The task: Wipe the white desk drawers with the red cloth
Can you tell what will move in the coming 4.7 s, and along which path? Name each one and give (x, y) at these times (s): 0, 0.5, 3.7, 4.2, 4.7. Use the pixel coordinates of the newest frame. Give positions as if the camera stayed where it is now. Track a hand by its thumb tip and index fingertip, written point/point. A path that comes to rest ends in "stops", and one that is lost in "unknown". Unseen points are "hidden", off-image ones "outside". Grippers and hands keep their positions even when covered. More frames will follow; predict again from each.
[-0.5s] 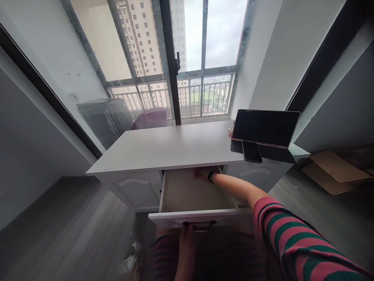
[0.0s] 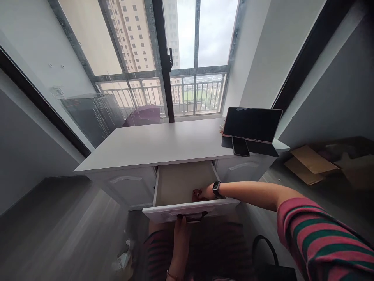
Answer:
red cloth: hidden (204, 181) (172, 214) (176, 201) (225, 193)
white drawer with black handle: (192, 212) (192, 209) (191, 199) stops
left hand: (184, 216)/(185, 214) (184, 213)/(186, 213) (172, 220)/(167, 218) unknown

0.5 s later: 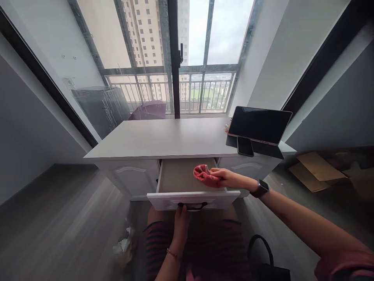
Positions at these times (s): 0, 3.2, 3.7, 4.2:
red cloth: (206, 176) (174, 204) (178, 192) (226, 189)
white drawer with black handle: (192, 201) (192, 191) stops
left hand: (185, 205)/(186, 205) (173, 210)/(169, 207) unknown

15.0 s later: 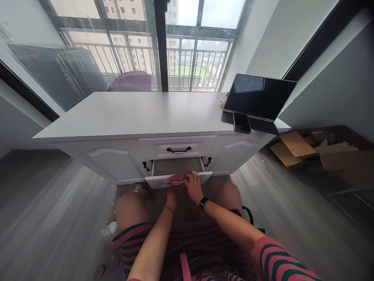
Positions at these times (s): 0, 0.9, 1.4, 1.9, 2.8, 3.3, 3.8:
red cloth: (182, 179) (166, 182) (156, 184) (197, 177) (198, 189) (199, 191) (199, 193)
white drawer with black handle: (178, 181) (179, 180) (179, 180) (178, 179) (177, 166) (178, 163) (181, 163)
left hand: (178, 183)/(178, 182) (175, 191)/(173, 189) unknown

